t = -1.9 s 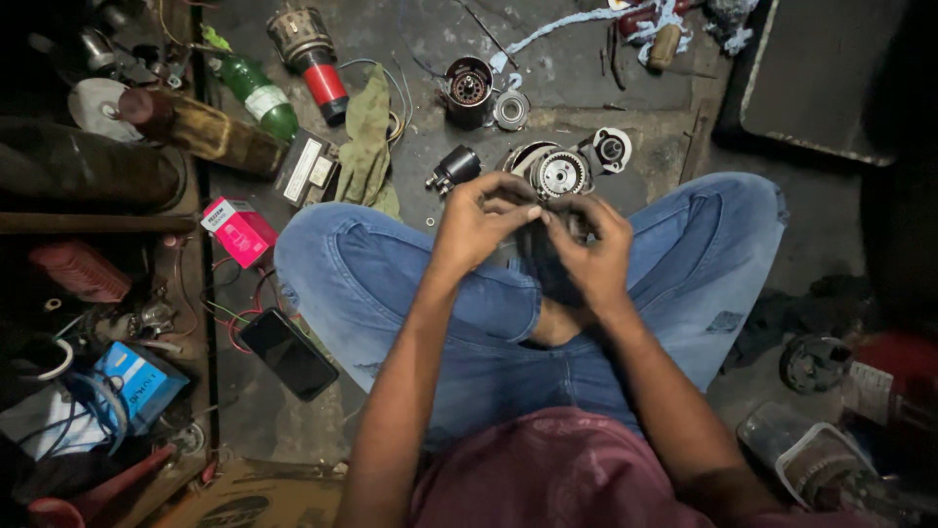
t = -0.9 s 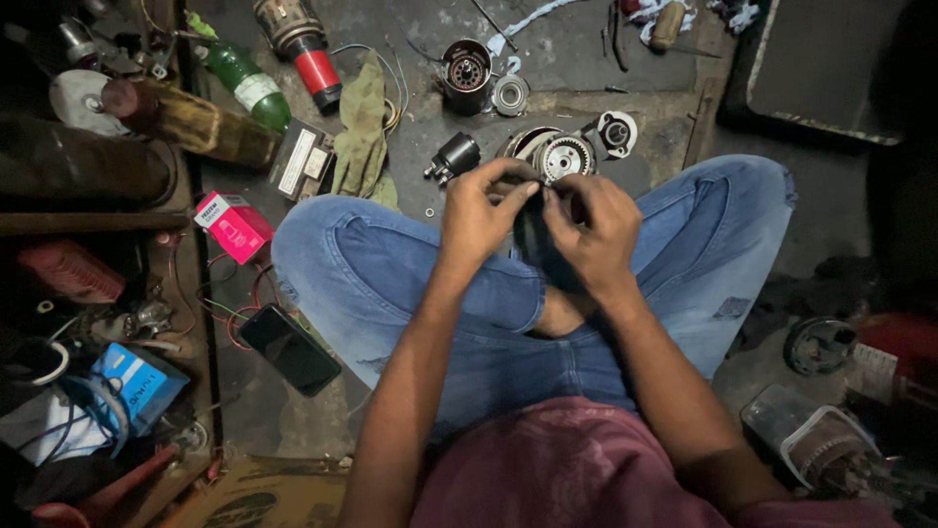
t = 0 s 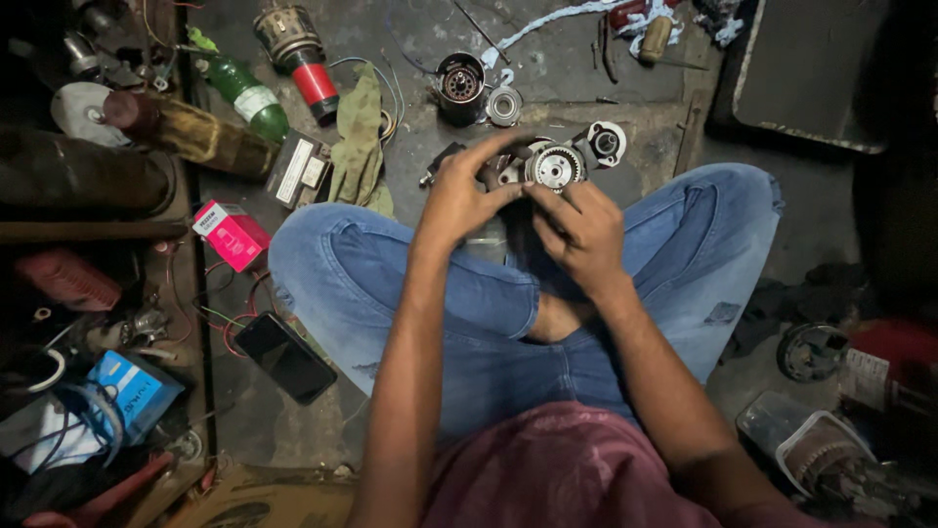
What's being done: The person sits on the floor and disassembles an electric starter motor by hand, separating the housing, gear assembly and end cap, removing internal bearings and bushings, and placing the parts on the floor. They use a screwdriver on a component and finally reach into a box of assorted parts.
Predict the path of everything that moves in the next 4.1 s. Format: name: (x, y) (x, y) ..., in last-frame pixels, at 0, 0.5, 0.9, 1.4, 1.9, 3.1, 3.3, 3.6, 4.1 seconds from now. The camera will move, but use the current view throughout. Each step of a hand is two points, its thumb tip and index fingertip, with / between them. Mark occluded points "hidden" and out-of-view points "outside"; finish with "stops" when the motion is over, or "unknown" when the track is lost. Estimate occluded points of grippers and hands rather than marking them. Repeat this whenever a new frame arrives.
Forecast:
small metal planet gears: hidden hidden hidden hidden (518, 135) (476, 98) stops
left hand: (519, 196)/(524, 136) (523, 194)/(530, 140) (533, 205)/(527, 145) (522, 144)/(522, 125) (488, 87)/(545, 75) (438, 60)/(473, 64) (443, 57)/(479, 62) (446, 54)/(481, 60) (452, 53)/(489, 61)
right hand: (535, 218)/(534, 187) (540, 210)/(543, 190) (549, 209)/(568, 186) (626, 172)/(632, 158) (557, 131)/(556, 101) (558, 199)/(570, 172) (557, 199)/(569, 172) (562, 193)/(566, 173) (561, 191)/(567, 172)

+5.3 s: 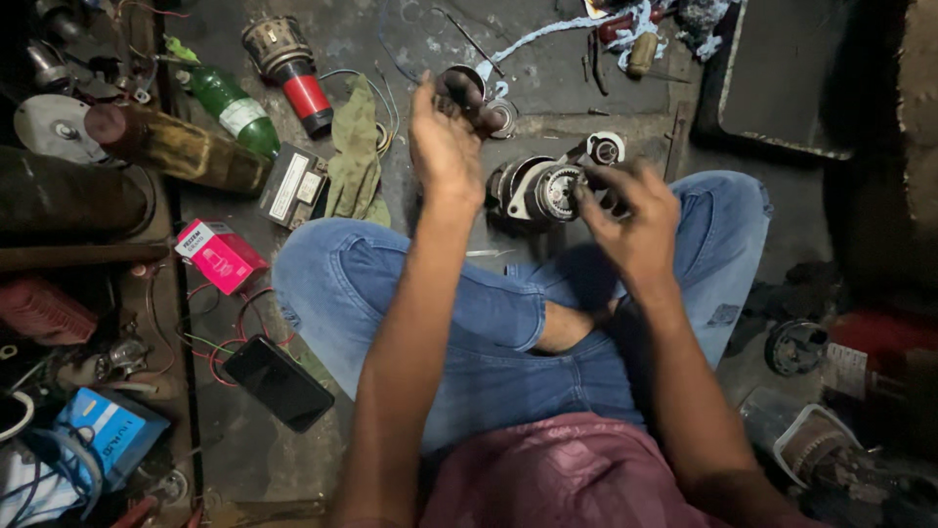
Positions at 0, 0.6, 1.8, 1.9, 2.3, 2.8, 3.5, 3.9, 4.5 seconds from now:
round metal cover plate: (501, 119) (501, 119) (501, 119) (501, 119) (501, 119) (501, 119) (501, 119) (526, 118) (626, 176)
left hand: (427, 76)/(464, 83) (437, 75)/(469, 81) (434, 64)/(462, 55) (437, 66)/(467, 57) (458, 67)/(481, 59) (391, 46)/(408, 50) (435, 84)/(430, 73) (457, 88)/(454, 78) (539, 137)/(537, 142)
right hand: (582, 190)/(593, 165) (574, 194)/(583, 168) (577, 215)/(586, 186) (577, 215)/(587, 187) (585, 217)/(592, 184) (621, 202)/(622, 184) (507, 136)/(508, 109) (509, 126)/(521, 106) (616, 223)/(626, 209)

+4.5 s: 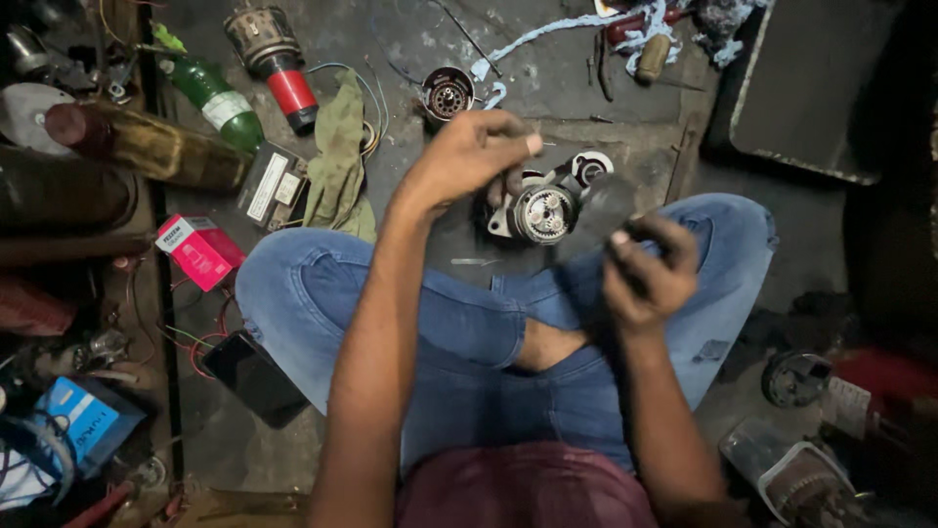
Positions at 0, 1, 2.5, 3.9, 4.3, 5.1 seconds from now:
round metal cover plate: (605, 210) (561, 208) (587, 215) (549, 213) stops
left hand: (532, 147)/(532, 151) (559, 222)/(572, 169) (574, 225)/(579, 218) (516, 107)/(510, 101) (429, 86)/(401, 69) (473, 107)/(429, 63)
right hand: (610, 243)/(619, 230) (552, 233)/(594, 185) (565, 220)/(596, 179) (540, 233)/(570, 204) (583, 234)/(608, 201) (648, 170)/(631, 168)

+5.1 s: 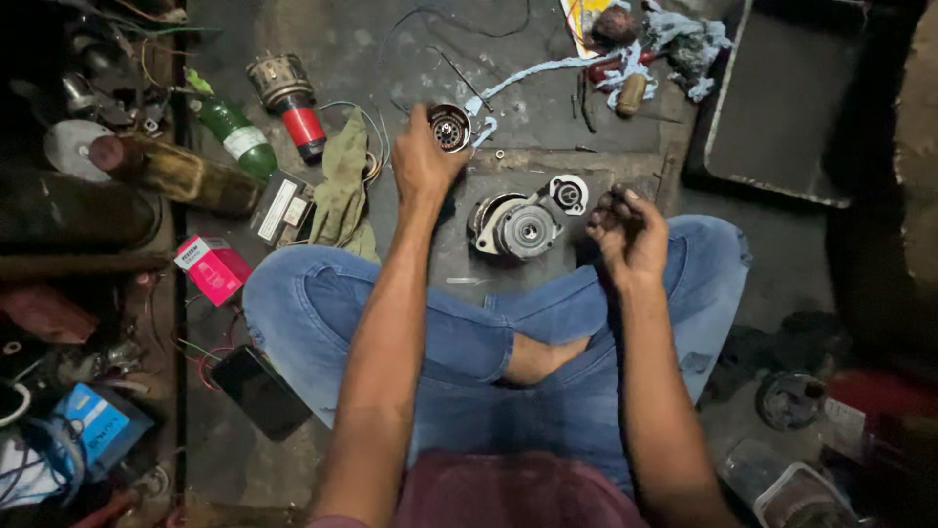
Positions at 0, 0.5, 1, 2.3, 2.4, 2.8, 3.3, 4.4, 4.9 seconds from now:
black cylindrical motor body with silver end cap: (447, 132) (534, 202) (594, 242) (552, 224) (553, 224) (549, 233) (551, 230) (528, 239) (538, 235)
left hand: (469, 141)/(429, 103) (563, 243)/(520, 144) (585, 266)/(598, 194) (518, 231)/(557, 178) (515, 230)/(556, 182) (509, 231)/(550, 183) (544, 275)/(551, 179) (537, 265)/(483, 208) (550, 254)/(495, 214)
right hand: (634, 197)/(619, 195) (622, 256)/(610, 215) (626, 273)/(641, 213) (544, 258)/(608, 218) (546, 258)/(607, 221) (546, 261)/(586, 243) (549, 268)/(578, 228) (545, 188)/(517, 195) (552, 187)/(525, 196)

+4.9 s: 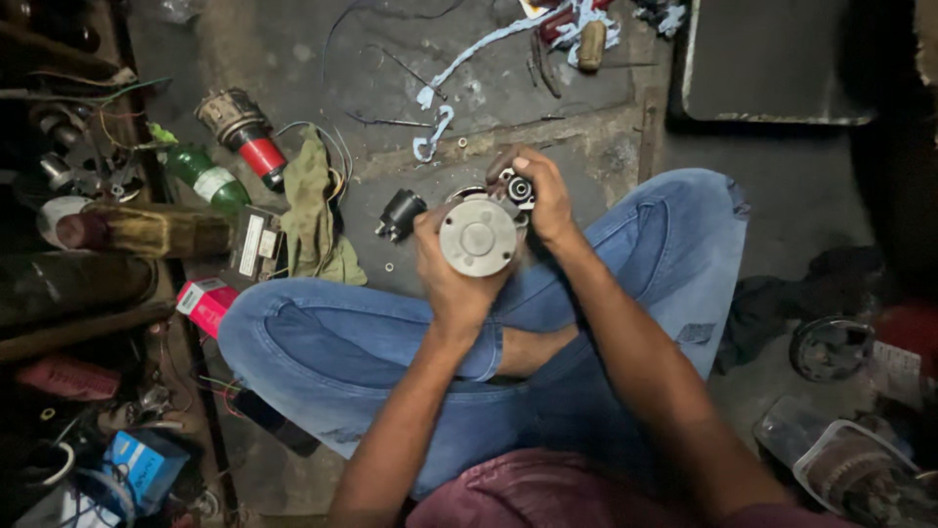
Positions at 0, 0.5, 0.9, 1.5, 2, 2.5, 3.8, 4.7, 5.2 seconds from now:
starter drive housing with ring gear: (506, 201) (523, 212) (527, 214) (534, 211) (533, 214) hidden (486, 216) stops
black cylindrical motor body with silver end cap: (478, 235) (468, 219) (473, 223) (487, 217) (483, 218) (477, 217) (460, 240) stops
long thin through bolt: (394, 122) (394, 122) (394, 122) (394, 122) (394, 122) (394, 122) (384, 121) (477, 109) (542, 263)
short light blue cloth strip: (434, 133) (434, 133) (434, 133) (434, 133) (434, 133) (434, 133) (434, 133) (371, 108) (327, 90)
left hand: (523, 239)/(452, 210) (503, 249)/(475, 180) (505, 244)/(477, 175) (503, 237)/(484, 165) (514, 243)/(481, 162) (502, 238)/(495, 185) (498, 294)/(518, 199) (501, 121)/(497, 51) (429, 68)/(404, 55)
right hand: (522, 163)/(497, 178) (547, 185)/(525, 179) (517, 235)/(522, 187) (525, 229)/(527, 189) (528, 234)/(528, 189) (456, 181)/(479, 203) (439, 125)/(418, 107) (577, 47)/outside (670, 172)/(707, 139)

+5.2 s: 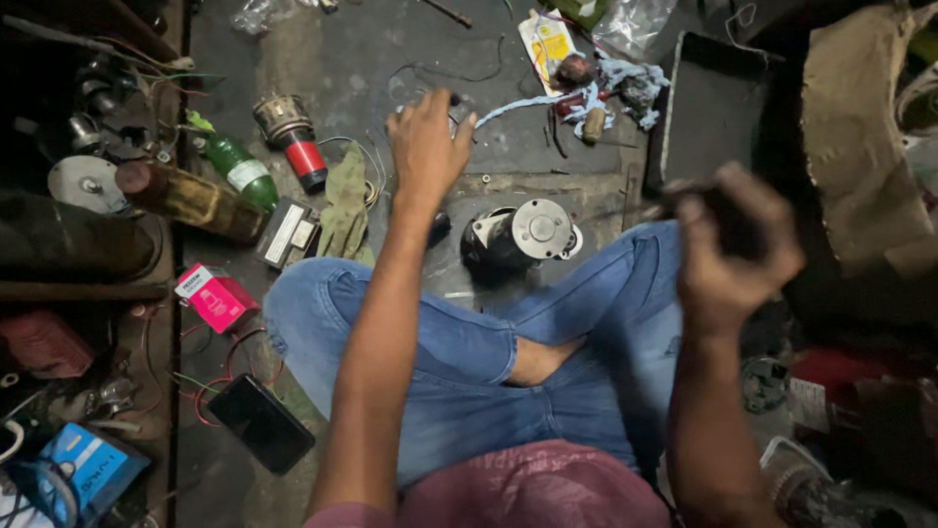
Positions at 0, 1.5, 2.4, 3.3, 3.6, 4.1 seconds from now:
long thin through bolt: (686, 189) (641, 206) (603, 191) (606, 204) (611, 266) (593, 248)
left hand: (474, 117)/(453, 104) (542, 208)/(542, 199) (547, 190)/(544, 179) (479, 119)/(468, 109) (496, 181)/(495, 126) (523, 268)/(551, 190)
right hand: (689, 195)/(720, 171) (706, 212)/(733, 195) (656, 221)/(674, 218) (653, 242)/(673, 238) (657, 260)/(669, 239) (620, 249)/(627, 222)

